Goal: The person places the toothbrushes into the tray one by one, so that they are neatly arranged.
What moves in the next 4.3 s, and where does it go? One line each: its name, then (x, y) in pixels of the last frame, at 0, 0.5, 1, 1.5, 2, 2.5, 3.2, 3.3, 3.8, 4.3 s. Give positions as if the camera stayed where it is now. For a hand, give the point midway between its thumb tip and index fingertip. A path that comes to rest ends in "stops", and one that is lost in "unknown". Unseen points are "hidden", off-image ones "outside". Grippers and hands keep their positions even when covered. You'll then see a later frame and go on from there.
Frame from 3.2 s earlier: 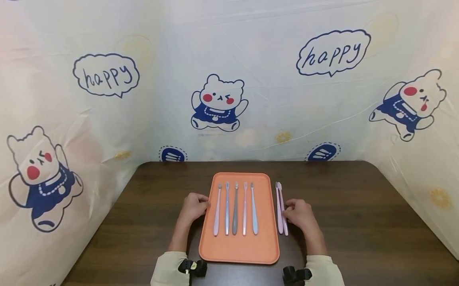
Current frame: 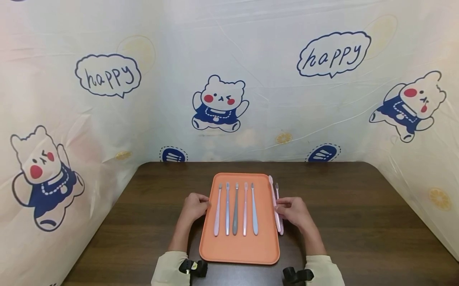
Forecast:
slim pink toothbrush with pale bristles: (275, 203) (271, 204) (267, 206) (265, 207) (263, 207) (261, 208) stops
right hand: (269, 207) (265, 207) (262, 209) (260, 209) (258, 209) (255, 209) (252, 212) (252, 212) (258, 208) (264, 203)

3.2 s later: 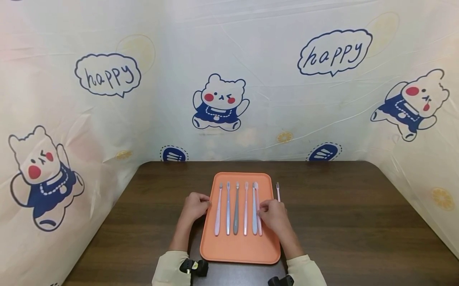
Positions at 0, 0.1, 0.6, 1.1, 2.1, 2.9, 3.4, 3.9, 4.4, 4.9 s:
right hand: (252, 211) (252, 210) (258, 206) (264, 202) (278, 204) (277, 210) (277, 211) stops

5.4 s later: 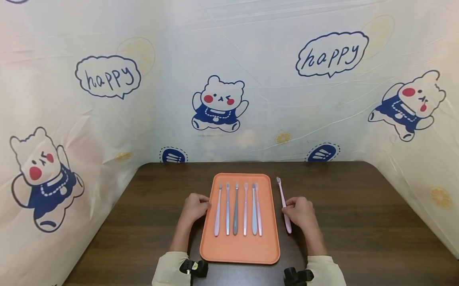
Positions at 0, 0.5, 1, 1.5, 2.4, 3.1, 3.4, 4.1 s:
lilac-pink toothbrush with gray bristles: (284, 206) (281, 204) (277, 203) (274, 204) (269, 205) (266, 207) stops
right hand: (279, 209) (276, 207) (271, 206) (269, 206) (263, 207) (259, 207) (259, 209) (262, 211)

